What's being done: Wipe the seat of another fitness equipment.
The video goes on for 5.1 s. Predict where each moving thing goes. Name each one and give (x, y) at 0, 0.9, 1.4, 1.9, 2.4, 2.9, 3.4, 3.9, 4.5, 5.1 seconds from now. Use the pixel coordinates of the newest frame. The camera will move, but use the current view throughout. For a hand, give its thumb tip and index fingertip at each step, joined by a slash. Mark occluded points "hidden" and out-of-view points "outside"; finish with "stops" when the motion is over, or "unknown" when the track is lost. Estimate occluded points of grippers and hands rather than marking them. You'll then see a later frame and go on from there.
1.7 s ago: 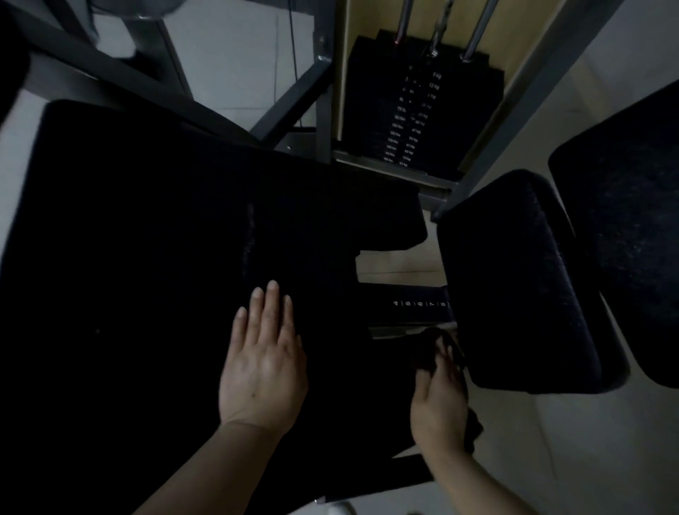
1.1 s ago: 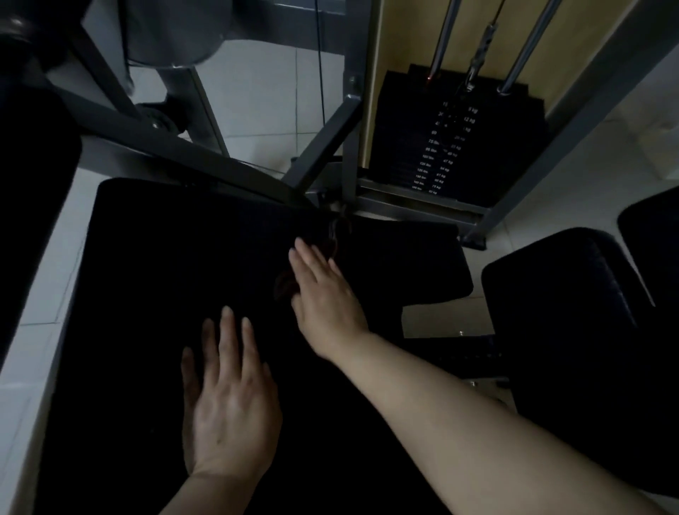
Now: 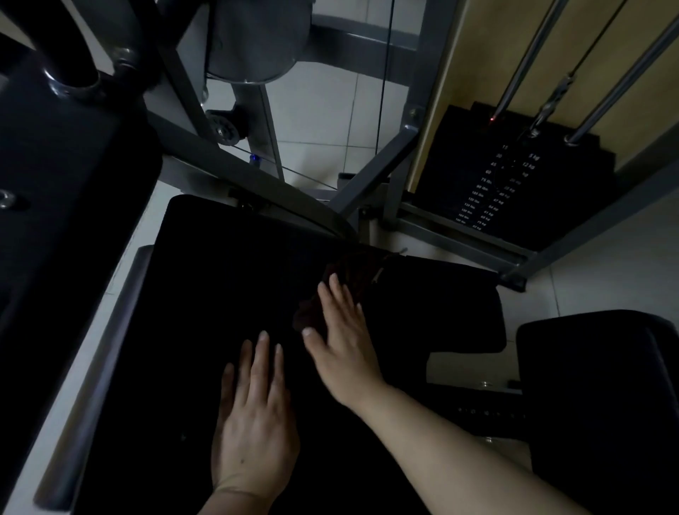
dark maroon cleaning cloth: (334, 297) (346, 338) (309, 272) (317, 242) (321, 295) (308, 326) (313, 242) (299, 290) (292, 346) (282, 351)
left hand: (281, 393)/(271, 348) (391, 398)/(377, 322) (349, 309)/(344, 274) (349, 232)/(335, 206) (333, 308)/(347, 277) (343, 355)/(346, 324) (343, 250)/(339, 225) (317, 308)/(319, 271) (292, 395)/(296, 354) (302, 390)/(290, 357)
right hand: (311, 317)/(320, 273) (433, 303)/(436, 284) (389, 281)/(401, 255) (382, 287)/(385, 260) (378, 296)/(386, 270) (380, 297)/(387, 270) (381, 299)/(387, 271) (380, 299)/(388, 269) (350, 342)/(365, 311) (352, 341)/(365, 310)

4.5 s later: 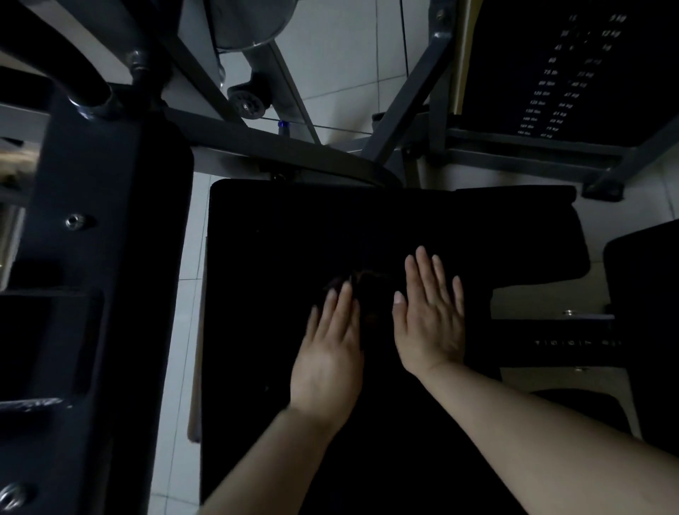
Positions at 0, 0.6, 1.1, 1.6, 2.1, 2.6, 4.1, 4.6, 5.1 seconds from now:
dark maroon cleaning cloth: (345, 303) (336, 308) (314, 238) (284, 217) (324, 359) (282, 265) (249, 214) (236, 207) (222, 270)
left hand: (353, 346)/(350, 310) (361, 342)/(345, 313) (332, 263)/(317, 231) (302, 226)/(290, 193) (338, 377)/(329, 336) (296, 269)/(275, 235) (276, 223)/(244, 197) (270, 202)/(242, 183) (249, 254)/(214, 234)
right hand: (401, 291)/(413, 258) (403, 290)/(413, 257) (403, 290)/(412, 256) (403, 292)/(413, 255) (403, 291)/(413, 255) (401, 293)/(409, 255) (363, 328)/(374, 291) (362, 324)/(374, 291) (362, 332)/(373, 291)

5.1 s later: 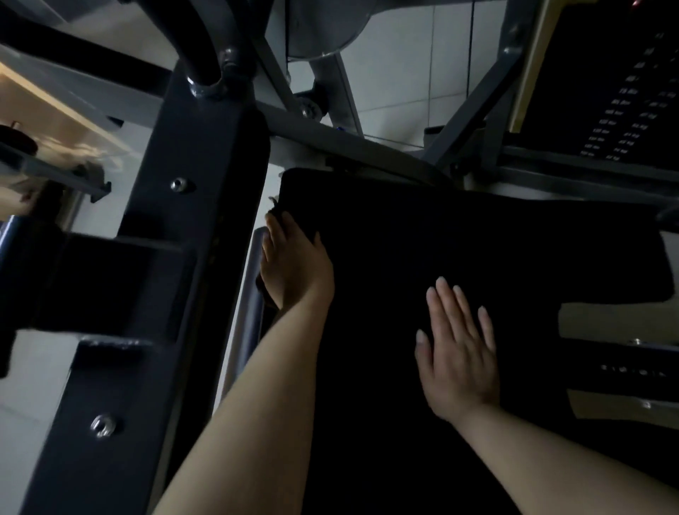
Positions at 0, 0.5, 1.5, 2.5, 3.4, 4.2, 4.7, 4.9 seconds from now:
dark maroon cleaning cloth: (284, 253) (272, 363) (273, 353) outside (244, 502) (250, 508) (302, 493) (281, 494)
left hand: (313, 239)/(281, 218) (299, 320)/(266, 305) (306, 314)/(264, 293) (288, 498)/(244, 479) (266, 465)/(228, 454) (295, 459)/(249, 441) (335, 467)/(284, 440) (321, 465)/(269, 449)
right hand: (422, 326)/(433, 288) (402, 352)/(429, 312) (405, 353)/(426, 306) (409, 349)/(427, 306) (409, 351)/(428, 306) (411, 349)/(425, 305) (443, 381)/(429, 332) (460, 412)/(427, 340)

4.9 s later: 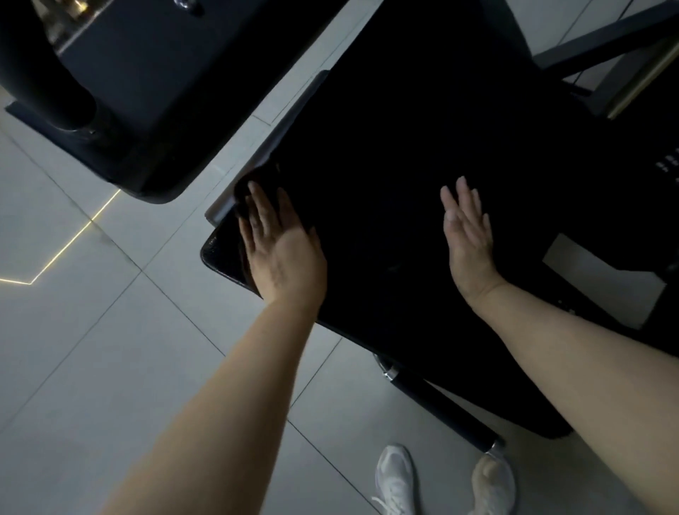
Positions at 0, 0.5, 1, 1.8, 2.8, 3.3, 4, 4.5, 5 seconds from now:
dark maroon cleaning cloth: (267, 218) (384, 267) (401, 258) (399, 264) (394, 179) (397, 214) (403, 256) (453, 287) (458, 289)
left hand: (309, 216)/(274, 182) (372, 289)/(366, 251) (427, 280)/(411, 237) (392, 289)/(394, 253) (410, 186)/(400, 159) (373, 228)/(388, 201) (384, 285)/(395, 245) (440, 314)/(442, 277) (467, 330)/(460, 291)
right hand: (454, 208)/(446, 181) (473, 264)/(474, 233) (456, 306)/(476, 270) (458, 306)/(475, 268) (470, 306)/(472, 271) (529, 321)/(520, 289) (498, 327)/(494, 294) (506, 326)/(495, 295) (522, 327)/(508, 294)

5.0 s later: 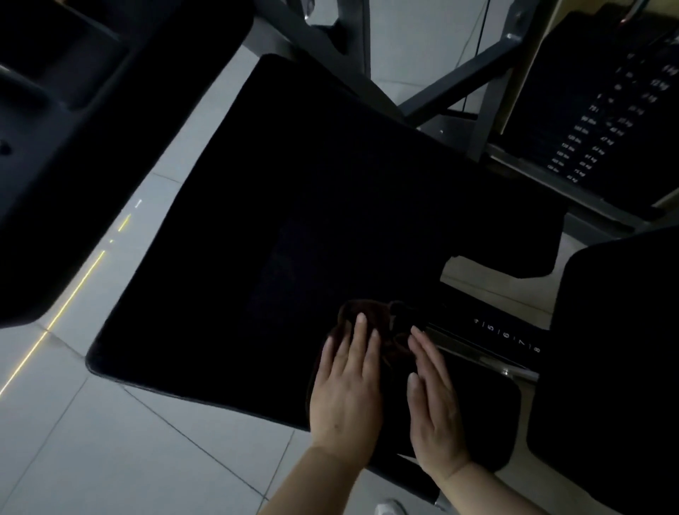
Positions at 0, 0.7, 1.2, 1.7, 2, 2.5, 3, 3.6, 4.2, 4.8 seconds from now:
dark maroon cleaning cloth: (364, 338) (375, 304) (347, 342) (460, 394) (435, 389) (430, 399) (376, 347) (485, 388) (514, 376) (391, 321)
left hand: (378, 379)/(368, 338) (397, 350)/(392, 311) (366, 374)/(349, 331) (432, 385)/(434, 340) (320, 291)/(294, 248) (317, 290)/(296, 248) (319, 293)/(295, 249) (319, 296)/(291, 254) (318, 293)/(293, 252) (326, 261)/(316, 217)
right hand: (416, 370)/(409, 334) (493, 361)/(472, 321) (525, 381)/(497, 336) (475, 401)/(467, 357) (436, 394)/(450, 371) (432, 421)/(447, 387) (350, 379)/(361, 346) (471, 375)/(479, 360) (496, 367)/(497, 377) (357, 332)/(399, 292)

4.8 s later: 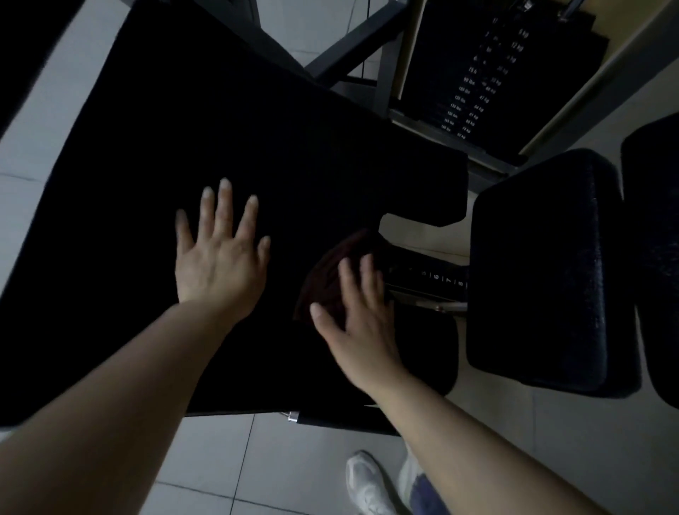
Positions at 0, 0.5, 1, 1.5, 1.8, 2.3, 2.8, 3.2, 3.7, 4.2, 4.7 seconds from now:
dark maroon cleaning cloth: (342, 281) (363, 203) (348, 222) (385, 235) (388, 193) (437, 219) (436, 190) (437, 184) (399, 144) (410, 134) (340, 88)
left hand: (263, 233)/(241, 187) (265, 223)/(246, 176) (269, 211)/(246, 166) (291, 173)/(257, 132) (292, 172)/(255, 131) (290, 170)/(254, 128) (292, 170)/(256, 127) (292, 167)/(256, 125) (292, 171)/(256, 137) (292, 173)/(259, 141) (219, 181)/(202, 146)
right hand: (312, 299)/(343, 252) (355, 195)/(393, 190) (333, 213)/(371, 194) (384, 221)/(408, 217) (399, 186)/(422, 202) (446, 201)/(460, 217) (438, 166)/(451, 154) (423, 171)/(448, 162) (378, 89)/(383, 108) (407, 139)/(409, 120) (323, 71)/(334, 85)

